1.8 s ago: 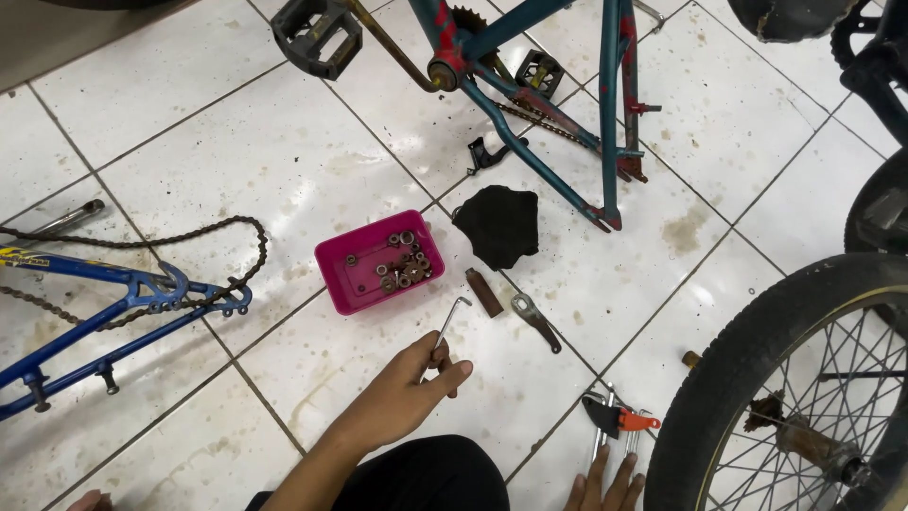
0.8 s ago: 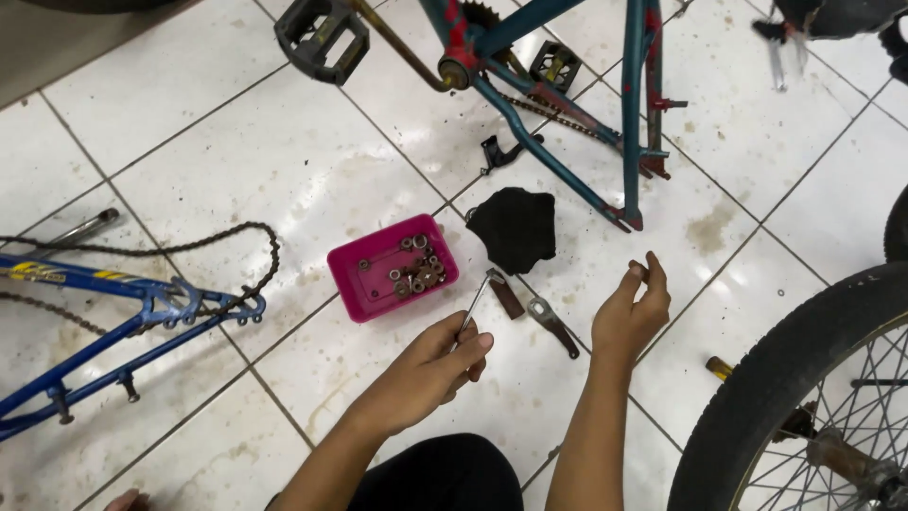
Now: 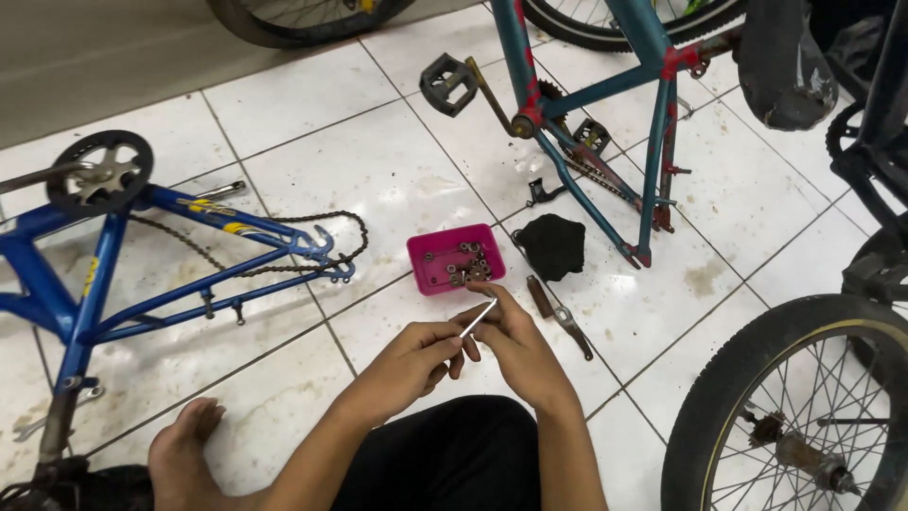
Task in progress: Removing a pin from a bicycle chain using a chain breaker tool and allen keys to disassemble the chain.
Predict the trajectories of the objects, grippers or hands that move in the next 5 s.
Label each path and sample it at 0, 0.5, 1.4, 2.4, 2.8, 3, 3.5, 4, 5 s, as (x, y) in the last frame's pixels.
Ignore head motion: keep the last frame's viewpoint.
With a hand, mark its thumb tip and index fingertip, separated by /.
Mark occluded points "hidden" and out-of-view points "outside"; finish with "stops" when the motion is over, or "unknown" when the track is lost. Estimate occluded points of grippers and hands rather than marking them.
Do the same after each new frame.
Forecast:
silver L-shaped allen key: (475, 322) (361, 353) (299, 350) (442, 277) (417, 284) (428, 282) (442, 276) stops
left hand: (458, 342)/(475, 361) (343, 375)/(368, 389) (279, 398)/(294, 388) (355, 356)/(360, 339) (329, 294)/(351, 298) (323, 276)/(360, 284) (347, 256)/(384, 278) (351, 247)/(387, 274) (372, 278)/(389, 277)
right hand: (478, 329)/(466, 287) (344, 349)/(328, 355) (297, 332)/(290, 351) (431, 286)/(438, 294) (421, 289)/(386, 283) (422, 296)/(388, 278) (430, 302)/(391, 283) (421, 287)/(388, 283) (420, 291)/(399, 288)

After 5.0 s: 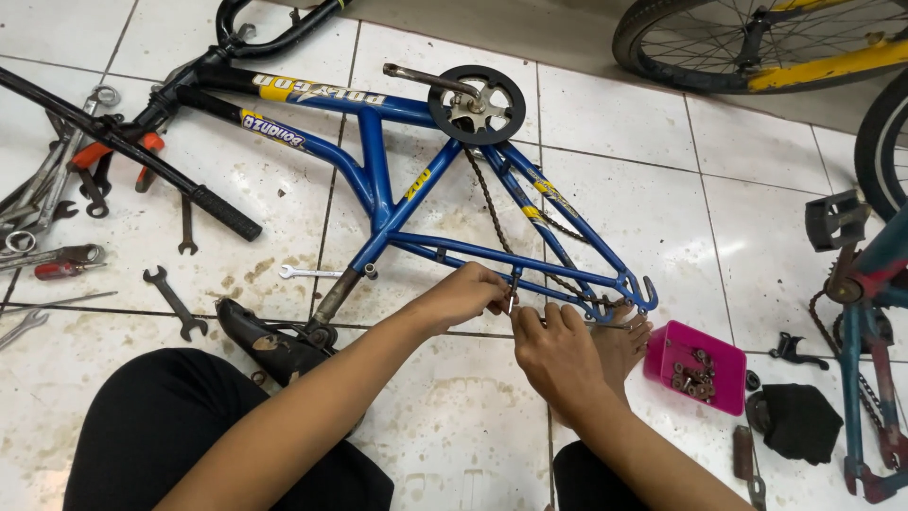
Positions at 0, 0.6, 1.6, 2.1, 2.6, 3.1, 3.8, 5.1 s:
silver L-shaped allen key: (567, 321) (572, 320) (559, 319) (482, 300) (467, 318) (482, 327) (459, 339) (510, 326)
left hand: (502, 294)/(513, 299) (508, 307)/(509, 311) (506, 299)/(507, 309) (466, 246)/(486, 275) (444, 324)/(454, 318) (479, 335)/(489, 327) (477, 347)/(480, 354) (485, 297)/(483, 299)
right hand: (537, 327)/(519, 314) (544, 330)/(520, 313) (563, 324)/(588, 317) (477, 309)/(472, 308) (475, 349)/(483, 321) (497, 338)/(503, 320) (504, 338)/(496, 330) (541, 344)/(540, 334)

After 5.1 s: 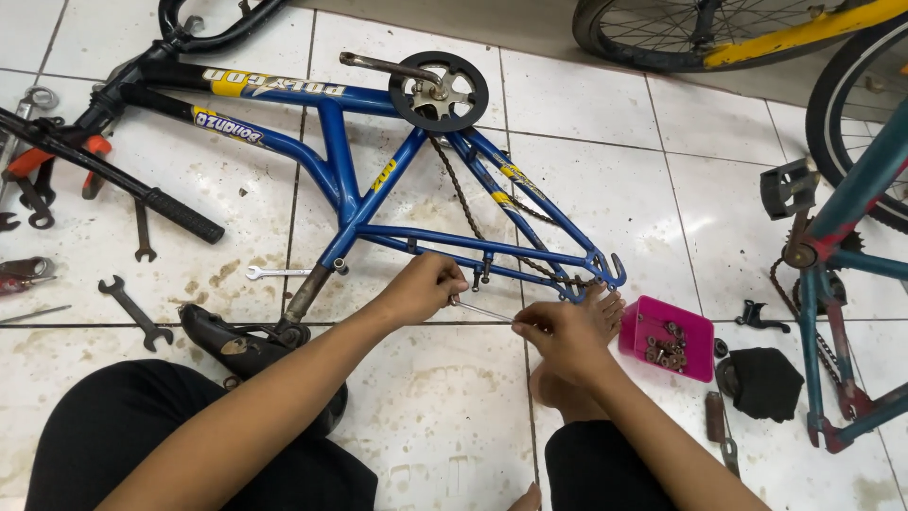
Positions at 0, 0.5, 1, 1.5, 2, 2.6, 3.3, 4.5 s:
silver L-shaped allen key: (490, 314) (502, 313) (537, 317) (541, 314) (535, 302) (491, 276) (455, 305) (449, 302)
left hand: (463, 286)/(461, 288) (472, 300)/(473, 303) (482, 297)/(485, 304) (482, 296)/(485, 302) (480, 287)/(480, 297) (453, 232)/(484, 272) (425, 221)/(448, 266) (462, 266)/(467, 273)
right hand: (522, 329)/(520, 320) (528, 318)/(500, 311) (543, 319)/(515, 310) (543, 315)/(517, 308) (530, 308)/(511, 295) (464, 313)/(454, 311) (481, 311)/(476, 309) (500, 278)/(481, 283)

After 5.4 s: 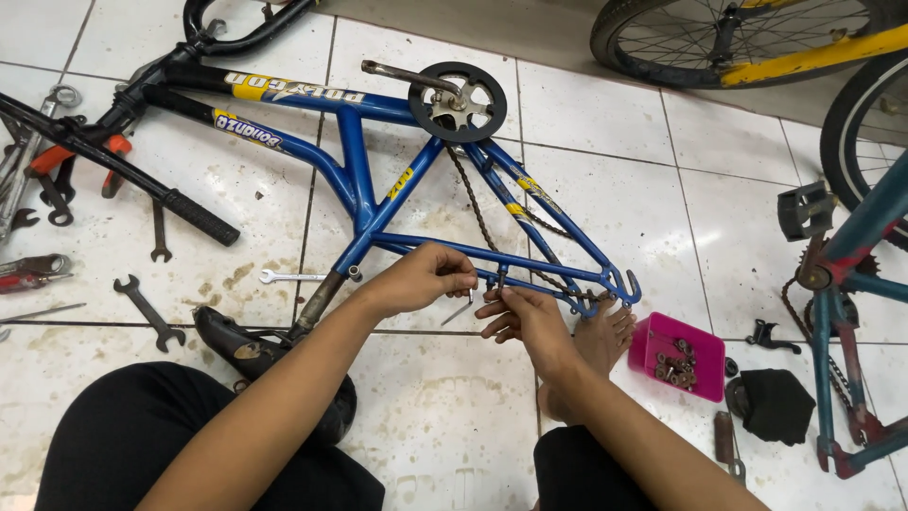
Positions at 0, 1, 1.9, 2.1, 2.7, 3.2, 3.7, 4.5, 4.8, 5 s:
silver L-shaped allen key: (458, 309) (462, 313) (490, 316) (498, 326) (552, 320) (553, 315) (534, 314) (441, 317) (462, 322) (437, 347)
left hand: (473, 282)/(475, 288) (474, 281)/(476, 288) (488, 294)/(489, 298) (486, 305)/(487, 301) (489, 311)/(487, 322) (488, 304)/(490, 316) (485, 300)/(486, 309) (449, 236)/(470, 253) (461, 295)/(478, 285) (451, 348)/(486, 331)
right hand: (504, 288)/(485, 296) (473, 315)/(478, 315) (498, 329)/(472, 346) (500, 325)/(493, 339) (510, 317)/(511, 325) (510, 314)/(514, 320) (493, 317)/(508, 316) (465, 323)/(461, 316) (478, 323)/(477, 326) (461, 337)/(463, 347)

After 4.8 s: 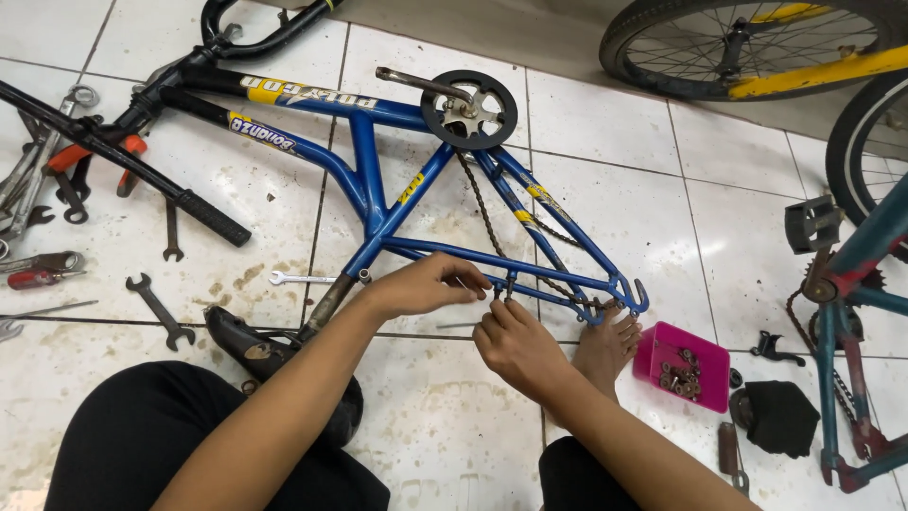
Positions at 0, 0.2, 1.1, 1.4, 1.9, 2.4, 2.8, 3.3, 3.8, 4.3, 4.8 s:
silver L-shaped allen key: (468, 325) (443, 349) (480, 283) (494, 325) (543, 327) (556, 325) (556, 323) (502, 298) (441, 311) (468, 321) (444, 337)
left hand: (468, 298)/(485, 288) (457, 351)/(492, 335) (496, 316)/(474, 299) (480, 287)/(483, 292) (495, 311)/(494, 313) (494, 321)/(494, 323) (494, 316)/(490, 319) (471, 234)/(492, 274) (459, 275)/(468, 276) (453, 329)/(469, 314) (449, 343)/(460, 346)
right hand: (484, 326)/(484, 329) (468, 340)/(469, 349) (490, 338)/(475, 338) (520, 344)/(514, 356) (521, 324)/(509, 320) (536, 320)/(524, 323) (536, 317)/(524, 318) (495, 310)/(494, 314) (488, 323)/(480, 321) (502, 325)/(496, 325) (479, 338)/(480, 337)

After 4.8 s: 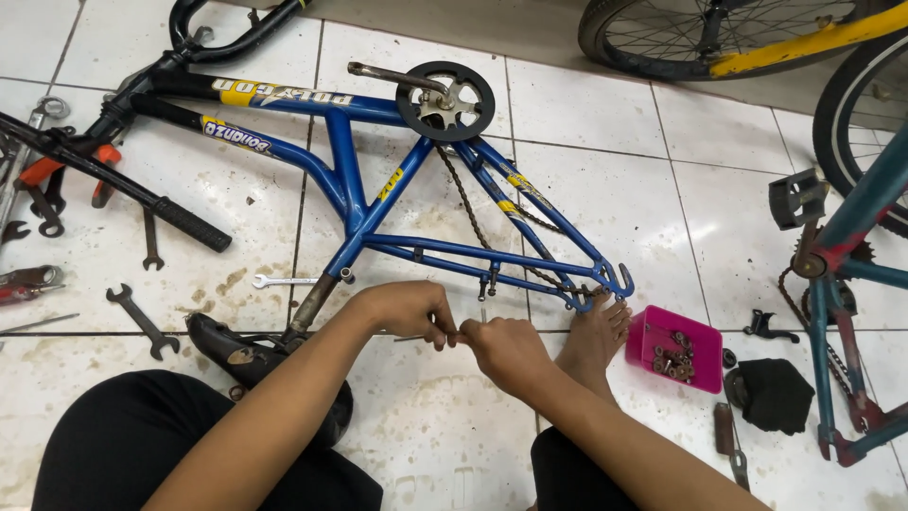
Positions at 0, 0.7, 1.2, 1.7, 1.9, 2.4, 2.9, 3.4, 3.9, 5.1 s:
silver L-shaped allen key: (434, 336) (517, 329) (547, 324) (542, 317) (541, 317) (484, 305) (455, 312) (458, 314) (438, 361) (536, 334)
left hand: (438, 342)/(450, 344) (474, 314)/(475, 311) (485, 308)/(487, 323) (479, 301)/(480, 318) (478, 300)/(480, 316) (451, 245)/(458, 274) (448, 303)/(448, 310) (442, 324)/(451, 319) (453, 355)/(447, 365) (462, 344)/(486, 316)
right hand: (469, 336)/(471, 334) (498, 338)/(497, 336) (500, 330)/(492, 318) (494, 322)/(486, 311) (492, 320)/(483, 310) (478, 315)/(480, 318) (480, 314)/(482, 319) (487, 319)/(483, 320) (491, 323)/(489, 318) (491, 331)/(499, 328)

